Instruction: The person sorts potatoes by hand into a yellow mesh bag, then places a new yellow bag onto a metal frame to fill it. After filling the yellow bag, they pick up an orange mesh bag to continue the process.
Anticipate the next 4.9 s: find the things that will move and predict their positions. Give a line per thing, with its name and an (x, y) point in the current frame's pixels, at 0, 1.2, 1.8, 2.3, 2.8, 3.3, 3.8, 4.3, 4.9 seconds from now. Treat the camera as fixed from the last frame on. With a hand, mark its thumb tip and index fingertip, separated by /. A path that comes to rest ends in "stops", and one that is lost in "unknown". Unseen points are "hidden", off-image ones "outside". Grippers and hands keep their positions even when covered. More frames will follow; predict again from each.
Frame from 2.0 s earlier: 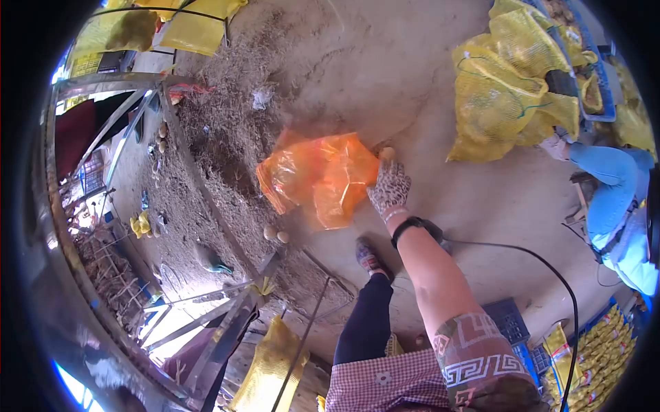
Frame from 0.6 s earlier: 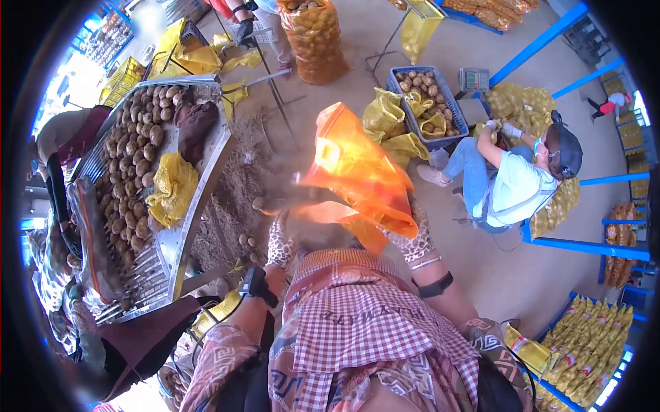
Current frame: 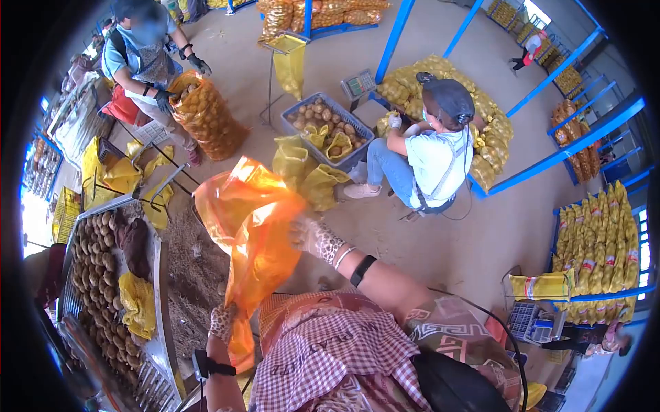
orange mesh bag: (251, 232) (194, 182) (211, 127) (207, 113) (197, 123) (161, 146) (149, 168) (154, 163) (165, 158)
left hand: (236, 304)/(236, 306) (181, 205)/(188, 209) (189, 140)/(194, 140) (179, 156)/(180, 153) (160, 142)/(162, 141) (138, 157)/(138, 161) (145, 153)/(147, 155) (138, 164)/(139, 166) (144, 169)/(145, 168)
right hand: (300, 215)/(290, 220) (182, 174)/(189, 178) (215, 116)/(216, 116) (206, 67)/(205, 66) (223, 130)/(224, 128) (156, 163)/(168, 162) (151, 152)/(155, 143) (169, 132)/(170, 133) (169, 131)/(169, 130)

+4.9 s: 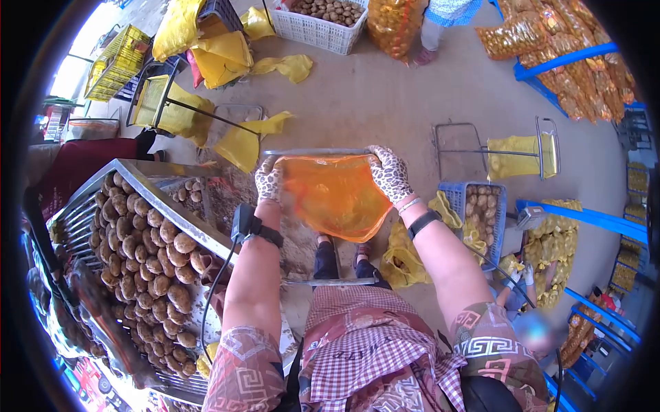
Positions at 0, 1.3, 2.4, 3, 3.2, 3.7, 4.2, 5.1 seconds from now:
orange mesh bag: (335, 196) (332, 198) (336, 188) (336, 213) (332, 220) (330, 218) stops
left hand: (281, 163)/(281, 156) (287, 164)/(283, 154) (311, 211)/(311, 197) (297, 269)/(298, 247) (288, 278)/(288, 258) (291, 272)/(289, 259) (300, 265)/(297, 256) (315, 284)/(313, 281)
right hand: (371, 158)/(370, 148) (380, 198)/(381, 187) (357, 229)/(349, 208) (391, 256)/(384, 245) (385, 268)/(382, 257) (385, 269)/(382, 260) (382, 268)/(377, 247) (388, 236)/(385, 229)

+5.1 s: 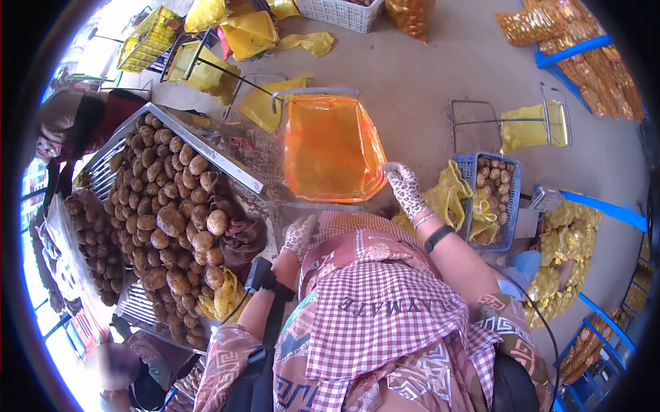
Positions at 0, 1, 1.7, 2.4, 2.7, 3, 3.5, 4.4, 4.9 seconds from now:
orange mesh bag: (330, 147) (330, 147) (364, 194) (340, 211) (316, 231) (309, 231) (310, 235) stops
large metal bag frame: (325, 149) (329, 155) (364, 196) (343, 205) (324, 227) (319, 225) (318, 230) stops
left hand: (313, 215)/(312, 216) (295, 251)/(299, 243) (317, 212)/(299, 190) (307, 256)/(305, 255) (324, 284)/(323, 276) (326, 274)/(331, 269) (322, 281)/(326, 278) stops
right hand: (387, 171)/(384, 166) (316, 192)/(306, 191) (394, 234)/(391, 240) (396, 192)/(400, 191) (345, 184)/(353, 171) (312, 176)/(320, 159) (312, 181)/(318, 171) (314, 182)/(319, 171) (326, 194)/(320, 172)

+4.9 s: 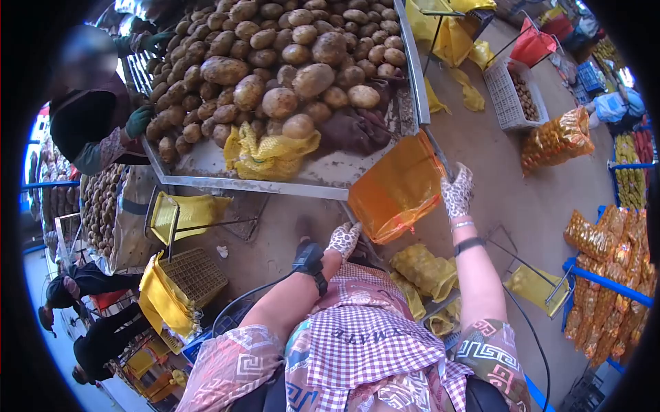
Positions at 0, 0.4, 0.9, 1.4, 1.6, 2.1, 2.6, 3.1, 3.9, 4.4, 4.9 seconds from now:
large metal bag frame: (397, 194) (399, 212) stops
crumpled yellow mesh bag: (268, 153) (268, 153) (267, 155) (253, 157) (259, 157) (251, 154) stops
round smooth potato: (298, 127) (298, 127) (298, 127) (298, 127) (295, 132) (277, 110) (203, 160) (161, 196) hidden hidden hidden
round mottled potato: (279, 103) (279, 103) (279, 103) (279, 103) (279, 103) (279, 103) (275, 103) (174, 150) hidden hidden hidden
oblong muddy potato: (249, 92) (249, 92) (249, 92) (249, 92) (249, 92) (249, 92) (249, 92) (249, 92) (249, 91) (248, 104) (202, 149)
left hand: (360, 224)/(361, 226) (305, 252)/(308, 249) (197, 221)/(196, 196) (237, 191)/(239, 178) (244, 183)/(247, 174) (197, 135)/(211, 118) (184, 137)/(197, 140) (142, 175)/(161, 159) (156, 223)/(166, 221) (144, 153)/(167, 144) (158, 142)/(188, 133)
right hand: (442, 179)/(456, 164) (373, 220)/(387, 193) (241, 179)/(252, 172) (276, 142)/(285, 121) (278, 147)/(287, 117) (282, 82)/(263, 100) (269, 118)/(263, 87) (165, 128)/(163, 146) (211, 109)/(222, 86) (218, 88)/(219, 96) (299, 76)/(313, 55)

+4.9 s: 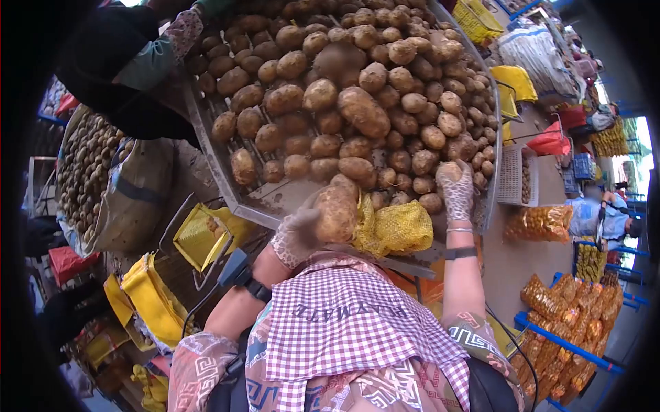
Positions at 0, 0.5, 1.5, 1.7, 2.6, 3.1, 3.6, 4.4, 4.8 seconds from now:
yellow mesh bag of potatoes: (209, 235) (209, 235) (210, 235) (211, 234) (209, 235) (212, 235) (193, 218) (180, 220) (171, 227)
oblong muddy potato: (336, 211) (261, 244) hidden hidden hidden hidden hidden hidden hidden
large oval potato: (450, 173) (279, 222) hidden hidden hidden hidden hidden hidden hidden
left hand: (309, 199)/(335, 191) (249, 255)/(244, 221) (191, 255)/(194, 255) (198, 247)/(201, 248) (195, 244)/(201, 245) (194, 248)/(197, 253) (184, 240)/(189, 240) (143, 228)/(149, 226) (148, 227)/(152, 237)
right hand: (442, 173)/(457, 159) (290, 221)/(280, 195) (265, 265)/(268, 253) (268, 267)/(271, 253) (196, 282)/(193, 287) (205, 279)/(210, 282) (184, 278)/(202, 274) (174, 235)/(176, 238) (168, 242)/(170, 248)

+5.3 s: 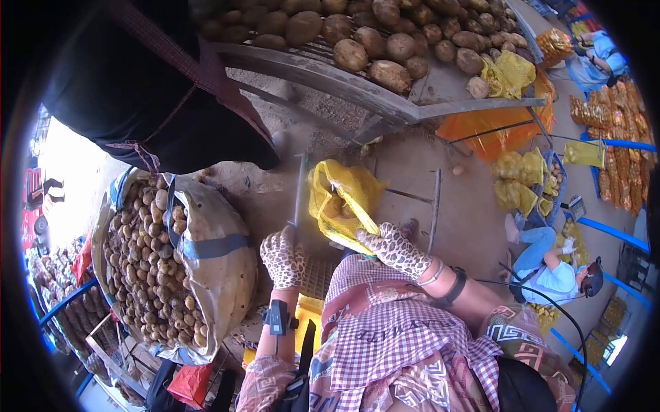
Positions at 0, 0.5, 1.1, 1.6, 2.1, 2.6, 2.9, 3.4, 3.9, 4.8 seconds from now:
yellow mesh bag of potatoes: (341, 204) (368, 234) (439, 265) (512, 260) (533, 243) (521, 222) (513, 216) stops
small metal bag frame: (369, 198) (353, 197) stops
left hand: (300, 247)/(291, 238) (348, 256)/(333, 243) (409, 274)/(404, 269) (520, 252)/(515, 248) (543, 231)/(538, 227) (526, 208)/(522, 205) (527, 203)/(523, 200) (509, 201)/(505, 199) (499, 241)/(492, 242) (417, 329)/(413, 329)
right hand: (357, 234)/(358, 237) (366, 277)/(362, 274) (468, 282)/(461, 285) (513, 281)/(505, 283) (534, 264)/(529, 263) (522, 237)/(518, 239) (517, 228)/(512, 230) (523, 242)/(520, 243) (541, 270)/(537, 270) (500, 247)/(498, 242)

